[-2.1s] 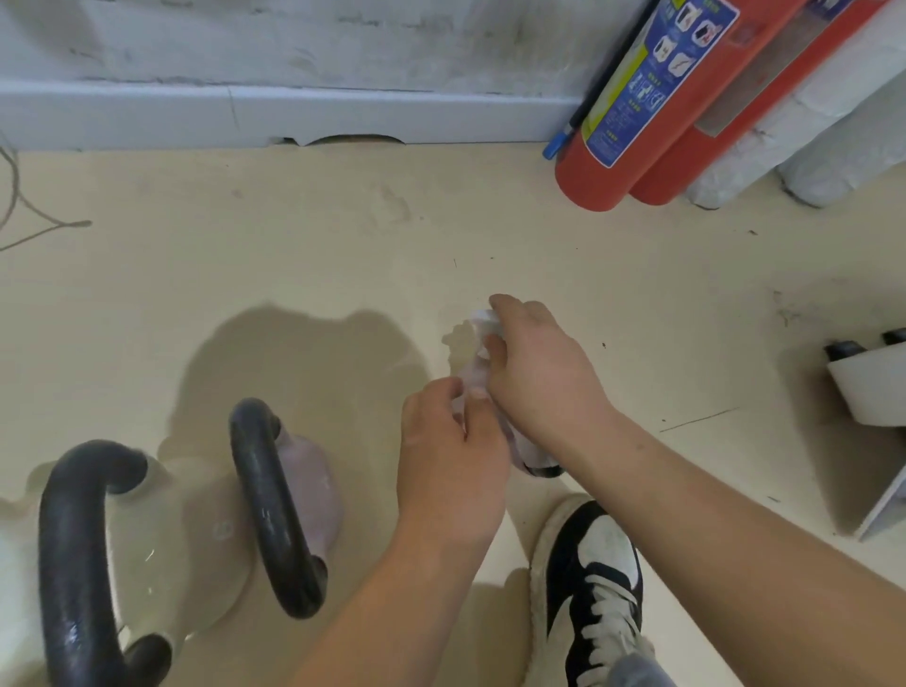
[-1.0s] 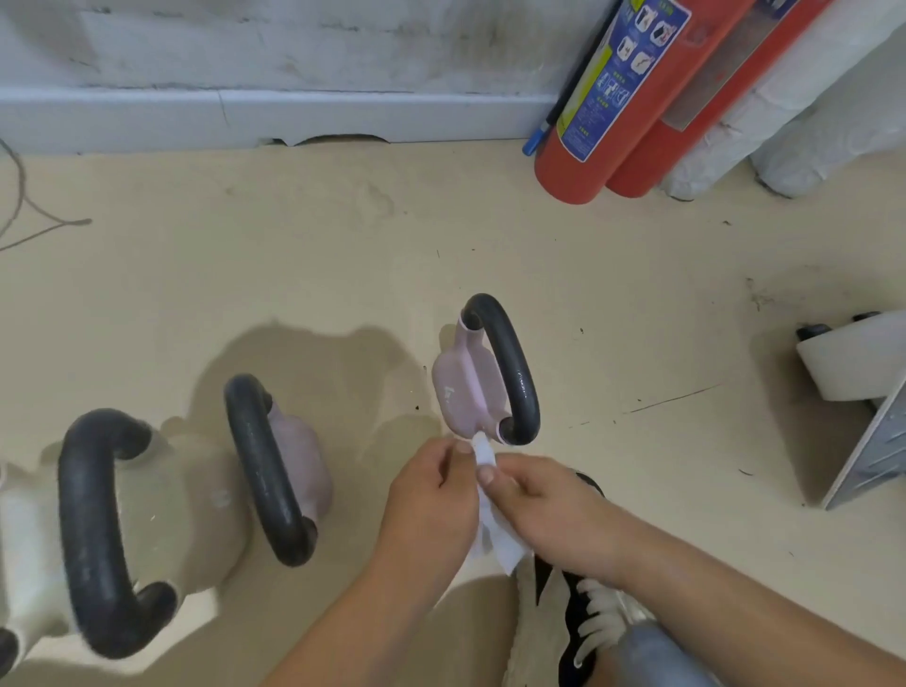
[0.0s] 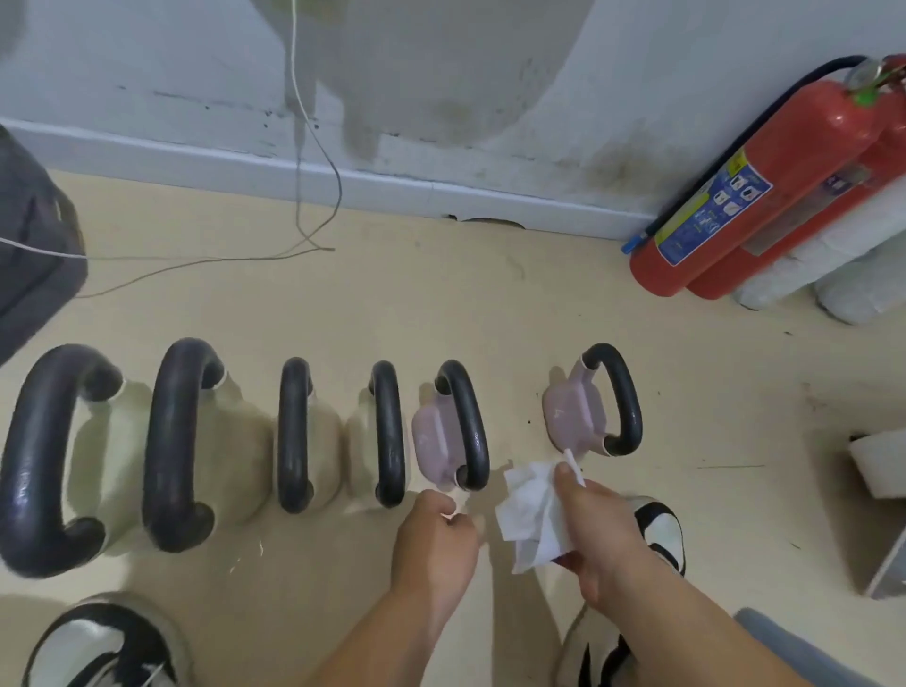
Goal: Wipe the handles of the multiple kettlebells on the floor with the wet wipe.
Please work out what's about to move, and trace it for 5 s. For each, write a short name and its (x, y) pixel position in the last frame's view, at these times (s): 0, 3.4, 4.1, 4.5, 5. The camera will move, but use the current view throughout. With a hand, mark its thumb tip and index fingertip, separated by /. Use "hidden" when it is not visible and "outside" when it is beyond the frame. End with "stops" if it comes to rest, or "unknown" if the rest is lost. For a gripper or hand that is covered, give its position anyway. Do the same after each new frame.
white wet wipe: (537, 513) (430, 372) (439, 340) (478, 470) (440, 428)
left hand: (462, 529)/(468, 516) (457, 494)/(451, 441) (441, 501)/(452, 432) (485, 461)/(477, 436) (444, 508)/(437, 430)
right hand: (559, 471)/(540, 486) (426, 382)/(423, 374) (429, 360)/(434, 343) (450, 493)/(486, 444) (482, 378)/(443, 403)

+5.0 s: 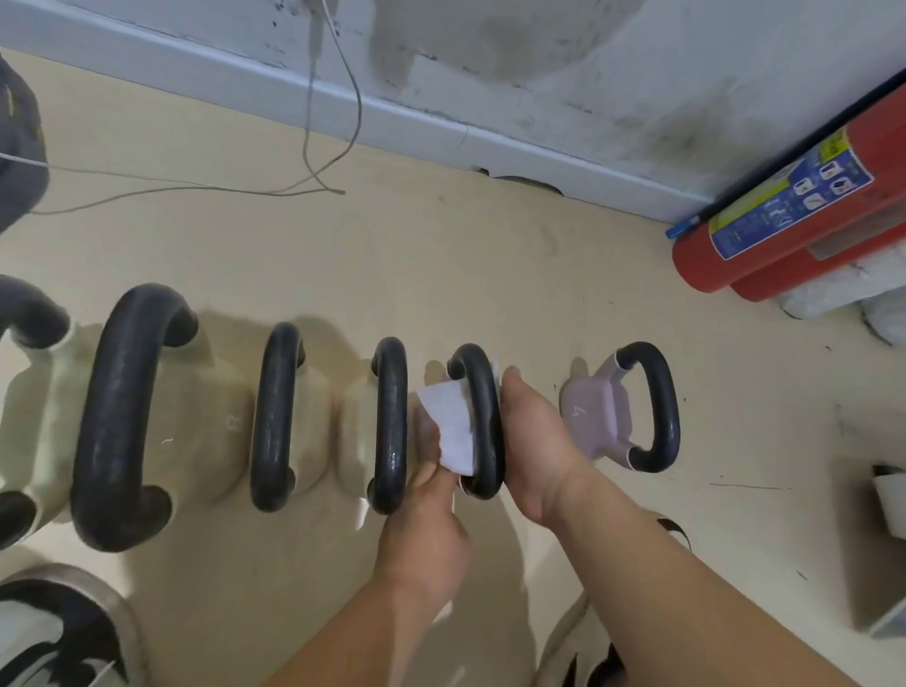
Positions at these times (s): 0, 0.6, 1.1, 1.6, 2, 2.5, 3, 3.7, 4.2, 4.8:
white wet wipe: (450, 422) (489, 430) (508, 558) (488, 575) (519, 408) (512, 441) (512, 387) (498, 380) (488, 375) (532, 573)
left hand: (444, 510)/(444, 419) (497, 504)/(496, 455) (431, 523)/(459, 467) (486, 532)/(502, 549) (501, 401)/(505, 442) (509, 514)/(511, 453) (503, 373)/(491, 352) (521, 382)/(505, 405) (528, 449)/(514, 435) (498, 528)/(491, 553)
right hand: (507, 370)/(457, 392) (488, 443)/(461, 440) (546, 512)/(514, 514) (514, 557)/(495, 535) (555, 469)/(523, 478) (557, 484)/(538, 479) (569, 417)/(520, 436) (572, 414)/(532, 428) (566, 412)/(523, 425) (566, 457)/(539, 466)

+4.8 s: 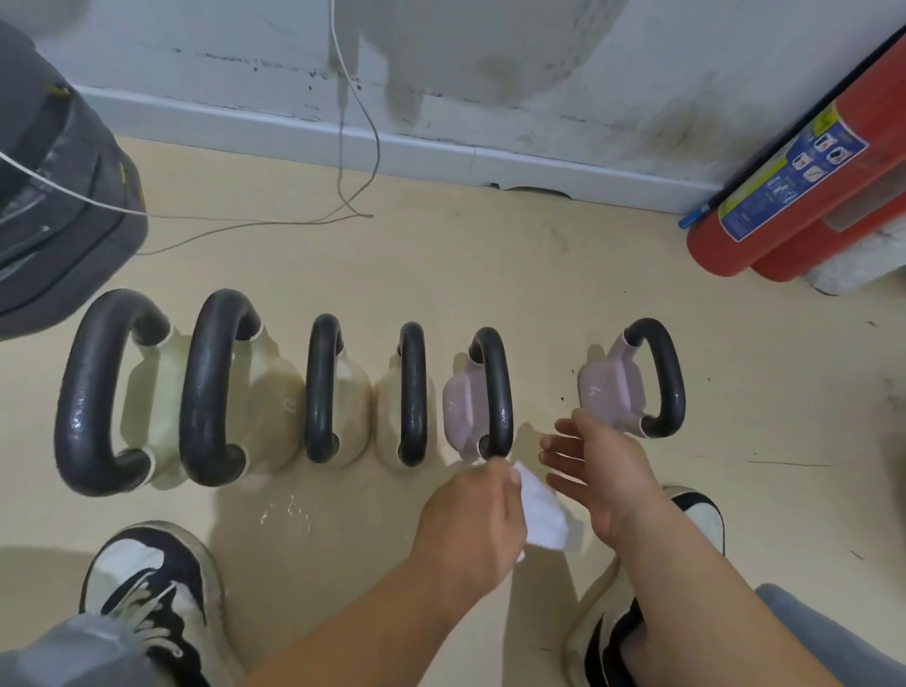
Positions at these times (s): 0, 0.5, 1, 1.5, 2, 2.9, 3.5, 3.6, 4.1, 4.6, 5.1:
white wet wipe: (541, 513) (579, 422) (527, 422) (508, 313) (497, 314) (488, 380) (481, 429) (482, 429) (486, 437) (496, 412) (493, 415)
small pink kettlebell with black handle: (478, 399) (478, 399) (478, 399) (478, 399) (478, 399) (478, 399) (478, 399) (478, 399) (478, 399) (478, 399) (487, 381)
left hand: (509, 476)/(504, 497) (501, 401)/(506, 400) (472, 489)/(475, 449) (476, 460)/(485, 445) (469, 471)/(477, 446) (482, 443)/(494, 451) (462, 463)/(477, 474) (467, 467)/(469, 478) (480, 457)/(490, 477) (479, 403)/(480, 401) (505, 404)/(527, 415)
right hand: (570, 417)/(550, 430) (603, 415)/(592, 405) (522, 439)/(506, 451) (503, 330)/(492, 339) (468, 359)/(460, 354) (482, 347)/(485, 353) (487, 434)/(489, 413) (489, 437)/(495, 410) (484, 446)/(489, 449) (511, 435)/(492, 427) (507, 412)/(494, 428)

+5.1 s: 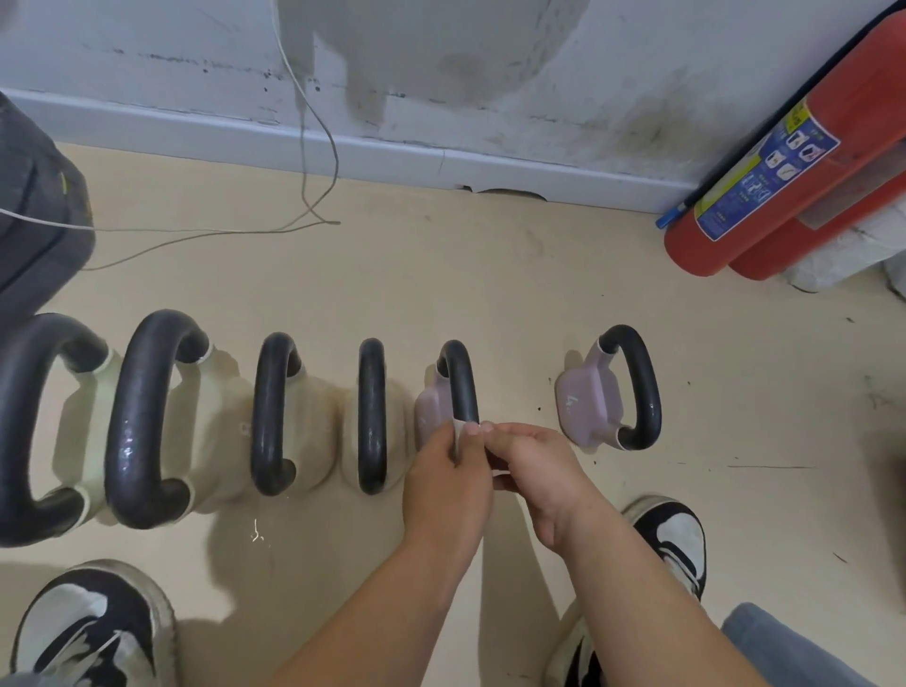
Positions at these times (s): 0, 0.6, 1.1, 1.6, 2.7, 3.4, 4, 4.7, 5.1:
white wet wipe: (459, 436) (522, 375) (555, 390) (466, 464) (509, 389) (517, 387) (560, 332) (517, 412) (526, 419)
small pink kettlebell with black handle: (447, 402) (512, 370) (536, 377) (536, 391) stops
left hand: (470, 424)/(494, 435) (531, 377)/(550, 379) (563, 395)/(568, 422) (468, 465)/(475, 456) (511, 391)/(516, 367) (510, 390)/(500, 357) (537, 414)/(570, 361) (479, 368)/(473, 341) (567, 413)/(567, 373)
right hand: (475, 431)/(462, 447) (541, 390)/(533, 393) (586, 402)/(602, 418) (476, 465)/(460, 454) (550, 440)/(570, 447) (542, 426)/(575, 452) (591, 426)/(576, 423) (602, 420)/(582, 433) (592, 413)/(585, 410)

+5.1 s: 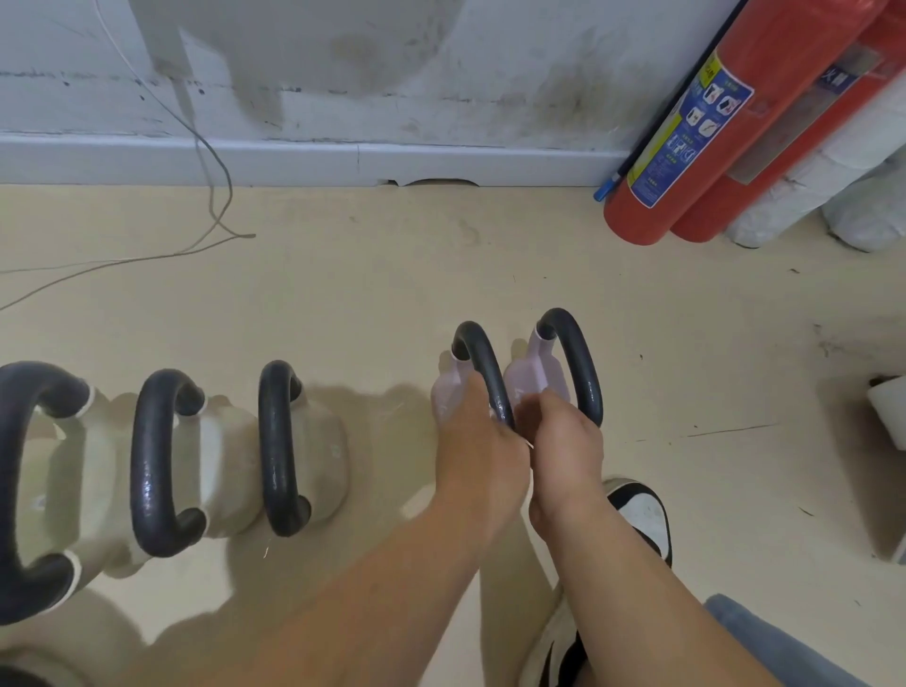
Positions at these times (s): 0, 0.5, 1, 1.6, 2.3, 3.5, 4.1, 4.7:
white wet wipe: (451, 427) (460, 440) (526, 344) (478, 407) (477, 387) (550, 366) (420, 533) (232, 542)
left hand: (495, 413)/(493, 370) (426, 431)/(448, 411) (440, 376)/(433, 355) (443, 415)/(447, 391) (420, 443)/(424, 418) (409, 541)/(437, 532) (359, 557)/(382, 551) (221, 526)/(241, 533)
right hand: (525, 409)/(518, 407) (542, 396)/(530, 405) (555, 343)/(557, 359) (511, 405)/(480, 378) (503, 480)/(483, 423) (529, 413)/(515, 368) (471, 545)/(453, 499) (289, 506)/(310, 488)

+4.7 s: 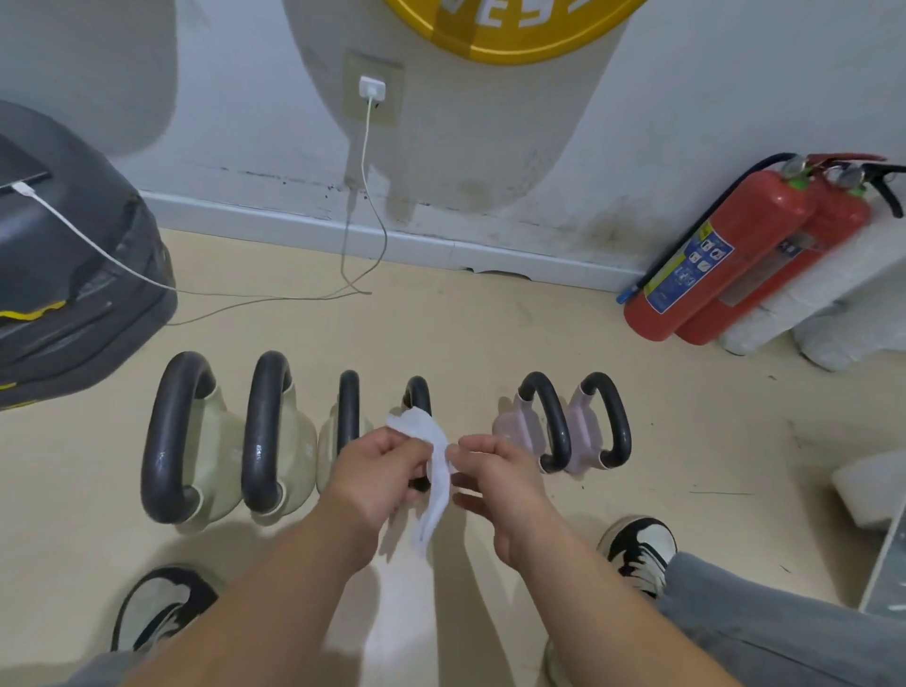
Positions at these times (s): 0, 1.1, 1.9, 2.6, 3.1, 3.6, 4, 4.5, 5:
white wet wipe: (429, 465) (451, 483) (454, 460) (510, 405) (559, 396) (543, 363) (575, 460) (557, 492) (470, 532)
left hand: (424, 454)/(434, 460) (469, 441)/(462, 440) (449, 410)/(452, 430) (513, 418)/(513, 425) (568, 424)/(563, 397) (545, 382)/(548, 377) (557, 499)/(573, 445) (541, 472)/(541, 493) (468, 472)/(475, 491)
right hand: (452, 455)/(455, 452) (456, 424)/(413, 438) (485, 424)/(454, 438) (591, 459)/(581, 460) (593, 452)/(575, 455) (608, 452)/(583, 458) (617, 456)/(586, 457) (575, 469)/(554, 489) (475, 476)/(446, 496)

